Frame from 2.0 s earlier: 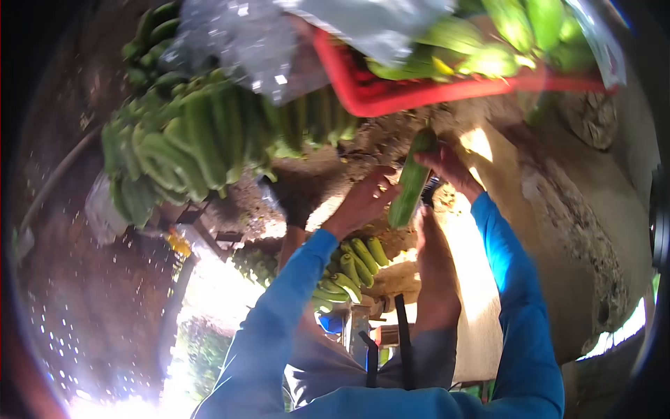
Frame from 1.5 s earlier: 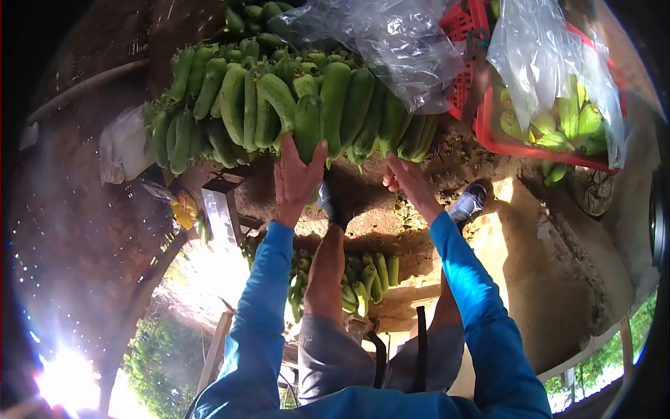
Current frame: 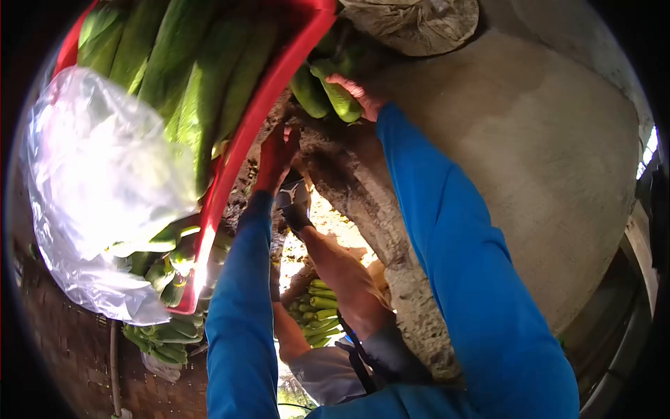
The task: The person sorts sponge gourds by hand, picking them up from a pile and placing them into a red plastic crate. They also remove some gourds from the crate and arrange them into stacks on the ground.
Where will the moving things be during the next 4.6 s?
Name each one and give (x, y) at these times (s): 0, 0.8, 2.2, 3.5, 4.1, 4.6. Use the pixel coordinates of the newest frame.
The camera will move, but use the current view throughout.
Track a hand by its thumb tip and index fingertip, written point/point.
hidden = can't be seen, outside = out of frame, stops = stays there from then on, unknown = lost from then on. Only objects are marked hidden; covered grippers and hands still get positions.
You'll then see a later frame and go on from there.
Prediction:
dark green sponge gourd: hidden (298, 54) hidden (255, 294) (186, 378) (169, 352)
long green sponge gourd: (337, 92) (343, 61) (315, 99) (257, 274) (182, 379) (168, 348)
left hand: (296, 129)/(291, 129) (324, 86)/(314, 92) (272, 86)/(258, 81) (256, 312)/(266, 285) (200, 389)/(193, 375) (173, 345)/(167, 339)
right hand: (328, 73)/(324, 78) (345, 53)/(332, 60) (318, 76)/(305, 81) (246, 277)/(257, 268) (191, 386)/(188, 376) (172, 357)/(173, 344)

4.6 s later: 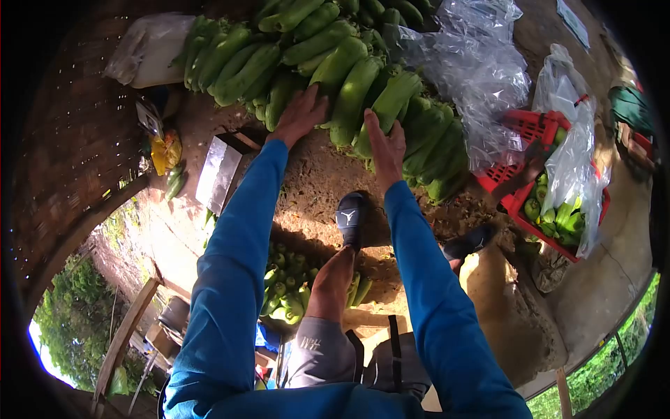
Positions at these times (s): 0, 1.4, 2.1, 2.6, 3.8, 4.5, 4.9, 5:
long green sponge gourd: (387, 110) hidden hidden hidden hidden (415, 136) stops
pale green sponge gourd: hidden (525, 250) (525, 250) (528, 248) hidden (509, 261) (498, 233) (496, 211)
left hand: (326, 99)/(315, 83) (511, 182)/(511, 168) (548, 201)/(540, 175) (557, 200)/(543, 176) (535, 187)/(516, 163) (553, 208)/(545, 187) (477, 226)/(471, 219) (473, 199)/(476, 194)
right hand: (369, 112)/(372, 116) (503, 247)/(496, 245) (518, 243)/(513, 246) (528, 242)/(520, 243) (532, 244)/(531, 242) (511, 274)/(504, 266) (500, 266)/(490, 234) (502, 251)/(491, 211)

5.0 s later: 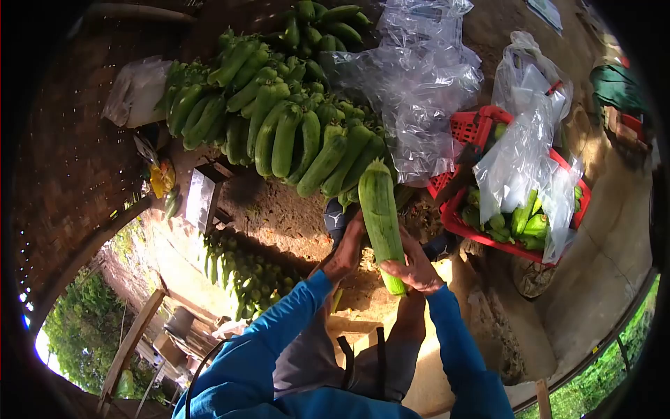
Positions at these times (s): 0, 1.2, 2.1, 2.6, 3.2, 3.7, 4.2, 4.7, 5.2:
pale green sponge gourd: (382, 225) (303, 150) hidden hidden hidden hidden hidden hidden hidden
clear plastic bag: (523, 166) (523, 166) (523, 166) (522, 172) (539, 195) (480, 226) (403, 209) (344, 224) (339, 276)
left hand: (360, 215)/(379, 209) (309, 175)/(290, 158) (491, 168)/(484, 143) (517, 163)/(508, 159) (554, 272)/(560, 254) (500, 320)/(494, 300) (374, 332)/(341, 299) (300, 316)/(291, 292) (295, 337)/(301, 334)
right hand: (383, 264)/(378, 226) (332, 242)/(337, 237) (557, 210)/(579, 209) (564, 213)/(558, 211) (560, 257)/(542, 241) (506, 272)/(487, 271) (390, 291)/(384, 280) (297, 297)/(305, 289) (270, 306)/(288, 306)

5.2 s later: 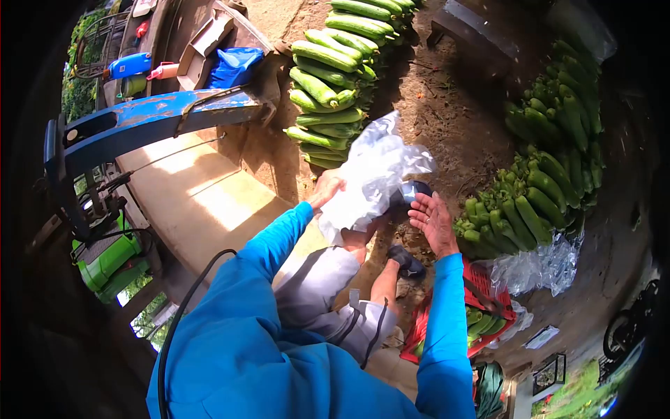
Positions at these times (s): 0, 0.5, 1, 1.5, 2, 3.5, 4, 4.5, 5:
clear plastic bag: (372, 176) (277, 192) (331, 177) stops
short green sponge gourd: (466, 320) (466, 320) (466, 320) (466, 320) (466, 320) (579, 264) (589, 193) (588, 200) (588, 200)
slightly bent sponge gourd: (469, 324) (469, 324) (469, 324) (469, 324) (469, 324) (466, 321) (465, 320) (470, 322) (471, 302)
left hand: (342, 179)/(342, 183) (271, 192)/(271, 196) (311, 171)/(313, 187) (448, 213)/(435, 212) (470, 329)/(475, 329) (567, 269)/(575, 259) (587, 200)/(591, 179) (574, 232)/(580, 228) (477, 310)/(471, 303)
right hand: (437, 192)/(417, 195) (451, 212)/(439, 215) (444, 220)/(434, 223) (428, 271)/(423, 264) (450, 334)/(452, 334) (458, 327)/(457, 329) (461, 322)/(460, 323) (465, 327)/(460, 321) (460, 309)/(456, 299)

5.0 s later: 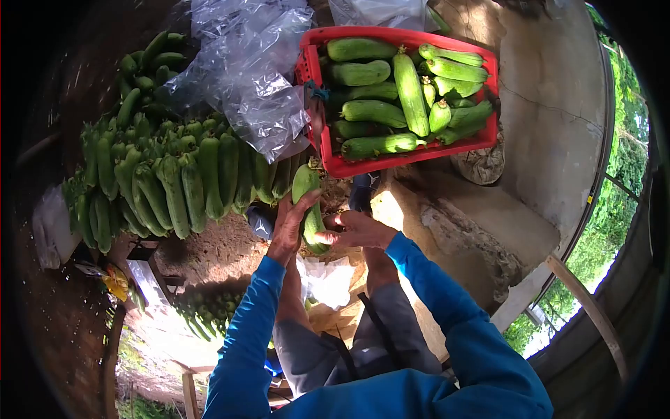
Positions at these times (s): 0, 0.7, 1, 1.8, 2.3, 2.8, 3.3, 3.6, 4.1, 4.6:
slightly bent sponge gourd: (309, 207) (344, 165) (375, 134) (364, 106) (346, 99) (167, 227) (134, 130) (110, 109) (237, 139) (324, 167)
curved sponge gourd: (359, 73) (359, 73) (359, 73) (362, 70) (343, 73) (216, 169) (171, 110) (138, 80) (174, 56) (174, 56)
left hand: (311, 191)/(316, 191) (364, 144)/(342, 140) (396, 137)/(375, 114) (395, 102)/(375, 77) (377, 66)/(373, 67) (137, 215)/(176, 202) (99, 125)/(122, 110) (90, 99)/(100, 96) (234, 117)/(241, 118) (323, 149)/(334, 148)
right hand: (320, 235)/(320, 226) (433, 113)/(451, 99) (429, 119)/(442, 104) (432, 119)/(445, 105) (428, 117)/(441, 105) (425, 120)/(439, 109) (424, 112)/(448, 110) (425, 108)/(448, 108) (424, 111)/(444, 105) (436, 121)/(445, 110)

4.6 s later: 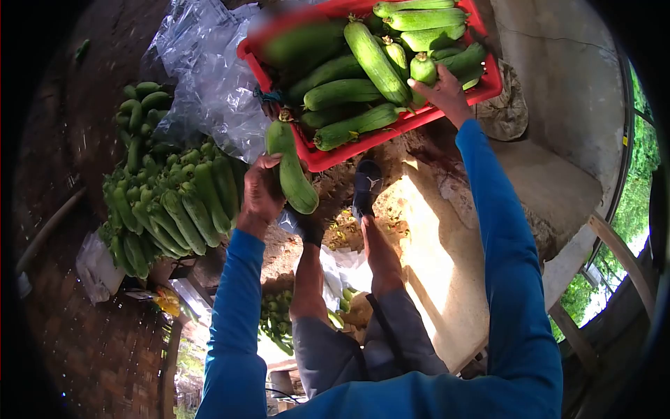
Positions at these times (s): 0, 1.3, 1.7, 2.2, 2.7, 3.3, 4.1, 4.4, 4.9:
slightly bent sponge gourd: (290, 168) (318, 207) (220, 272) (171, 285) (170, 278) (155, 276) (113, 211) stops
straight sponge gourd: (422, 73) (350, 185) (251, 238) (172, 240) (170, 234) stops
left hand: (273, 153)/(293, 146) (293, 198)/(305, 185) (208, 263)/(222, 252) (163, 282)/(170, 268) (160, 267)/(170, 257) (150, 269)/(157, 257) (121, 212)/(107, 207) (121, 214)/(108, 207) (255, 183)/(256, 166)
right hand: (411, 81)/(421, 66) (350, 159)/(336, 163) (226, 238)/(236, 221) (151, 247)/(165, 233) (162, 240)/(172, 231) (183, 257)/(192, 252) (248, 252)/(257, 250) (280, 242)/(287, 241) (347, 134)/(352, 111)

